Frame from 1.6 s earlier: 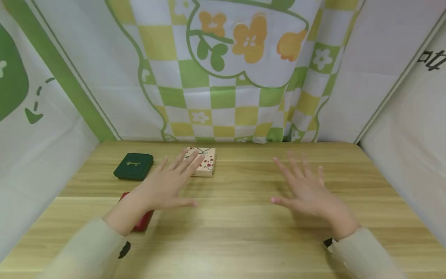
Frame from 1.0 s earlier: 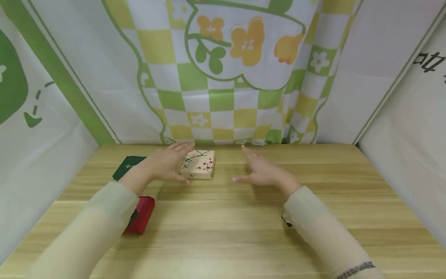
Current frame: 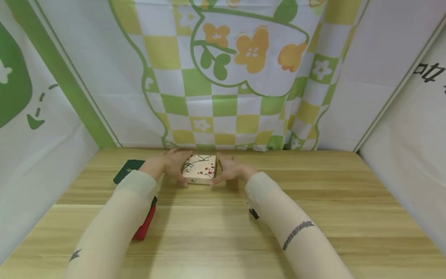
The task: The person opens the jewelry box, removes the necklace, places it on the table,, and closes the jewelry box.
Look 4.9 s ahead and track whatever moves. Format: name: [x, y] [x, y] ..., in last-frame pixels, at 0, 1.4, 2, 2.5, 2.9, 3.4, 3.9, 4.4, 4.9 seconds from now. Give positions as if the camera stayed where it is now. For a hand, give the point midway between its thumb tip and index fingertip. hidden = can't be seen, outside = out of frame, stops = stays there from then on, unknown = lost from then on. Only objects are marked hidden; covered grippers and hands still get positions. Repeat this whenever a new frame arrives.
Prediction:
floral cream box lid: [200, 168] [210, 166] [219, 167] [230, 181] [242, 193] [240, 199] [241, 198] [245, 197] [247, 197]
left hand: [186, 166] [192, 163] [200, 167] [209, 181] [218, 190] [219, 201] [217, 196] stops
right hand: [208, 166] [216, 167] [227, 167] [239, 182] [250, 194] [249, 201] stops

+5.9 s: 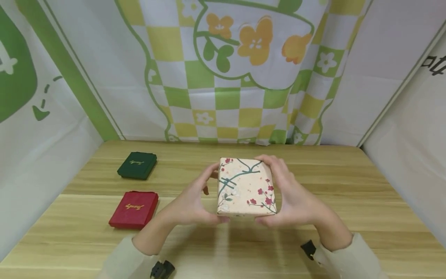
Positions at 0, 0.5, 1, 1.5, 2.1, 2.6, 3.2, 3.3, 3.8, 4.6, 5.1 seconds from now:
floral cream box lid: [247, 186] [246, 187] [255, 182] [287, 177] [304, 179] [312, 201] [319, 220] [321, 222] [322, 217] stops
cream jewelry box base: hidden hidden [220, 186] [228, 184] [230, 182] [230, 182] [231, 186] [231, 186] [231, 186] [236, 190] [233, 189]
black square insert pad: hidden hidden hidden [227, 184] [230, 182] [230, 182] [231, 185] [231, 185] [231, 185] [235, 189] [233, 189]
left hand: [223, 188] [222, 187] [219, 185] [214, 184] [209, 182] [209, 183] [210, 184] [210, 184] [209, 185] [211, 189] [212, 187]
right hand: [248, 189] [248, 186] [255, 181] [273, 179] [300, 186] [311, 204] [319, 221] [320, 222] [311, 211] [241, 175] [241, 180]

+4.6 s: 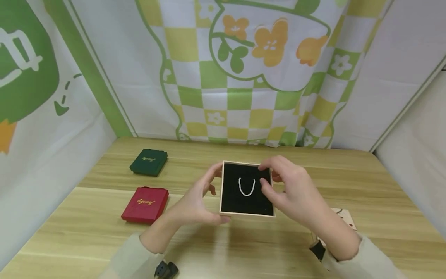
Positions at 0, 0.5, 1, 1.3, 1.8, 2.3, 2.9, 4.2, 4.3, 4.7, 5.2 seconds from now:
cream jewelry box base: [247, 190] [244, 189] [242, 191] [244, 193] [245, 197] [245, 197] [246, 200] [244, 217] [245, 218] [243, 216] [237, 219]
black square insert pad: [247, 189] [244, 189] [242, 191] [244, 192] [245, 188] [246, 186] [246, 190] [247, 190] [249, 188] [254, 181] [268, 169]
silver chain necklace: [247, 189] [244, 189] [242, 192] [248, 193] [247, 190] [248, 189] [246, 192] [249, 191] [251, 190] [256, 182] [270, 170]
left hand: [223, 188] [224, 186] [225, 190] [227, 190] [226, 188] [227, 185] [228, 188] [224, 200] [224, 201] [225, 206] [220, 212]
right hand: [253, 175] [253, 179] [248, 185] [252, 186] [251, 174] [254, 170] [251, 172] [256, 174] [258, 172] [264, 165] [280, 152]

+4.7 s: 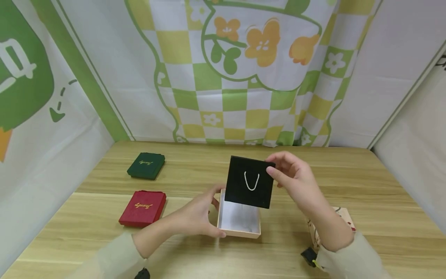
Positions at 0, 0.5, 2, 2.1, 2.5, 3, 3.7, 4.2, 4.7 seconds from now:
cream jewelry box base: [240, 217] [234, 221] [229, 230] stops
black square insert pad: [249, 182] [263, 169] [271, 204] [270, 206] [269, 208] [266, 208] [260, 203] [263, 208] [264, 208]
silver chain necklace: [252, 183] [264, 170] [272, 205] [270, 207] [269, 208] [267, 209] [260, 203] [263, 204] [265, 201]
left hand: [222, 207] [217, 213] [242, 188] [244, 191] [248, 200] [246, 199] [244, 195] [244, 200] [244, 200]
right hand: [259, 165] [274, 152] [278, 182] [276, 184] [273, 186] [262, 213] [260, 207] [263, 204] [259, 201]

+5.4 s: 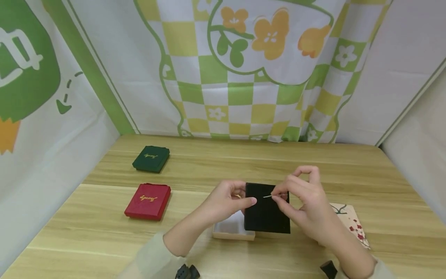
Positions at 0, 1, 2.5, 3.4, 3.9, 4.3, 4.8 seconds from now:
black square insert pad: [267, 208] [266, 208] [263, 209] [262, 207] [263, 204] [264, 203] [261, 200]
silver chain necklace: [271, 196] [276, 190] [289, 176] [291, 160] [298, 155] [304, 151] [309, 150]
right hand: [265, 195] [276, 179] [302, 151] [306, 124] [324, 112] [335, 106] [347, 103]

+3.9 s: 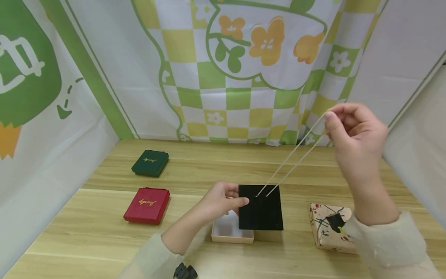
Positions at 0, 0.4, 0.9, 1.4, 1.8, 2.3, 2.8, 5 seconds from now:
black square insert pad: [261, 207] [262, 206] [259, 203] [255, 205] [248, 209] [249, 211] [250, 214] [236, 201]
silver chain necklace: [294, 157] [302, 152] [305, 151] [297, 144] hidden [250, 133] [273, 146] [305, 163]
left hand: [236, 201] [238, 200] [236, 198] [234, 190] [230, 199] [226, 203] [227, 205] [213, 195]
right hand: [319, 115] [329, 110] [341, 107] [323, 106] [280, 108] [263, 105] [278, 121] unknown

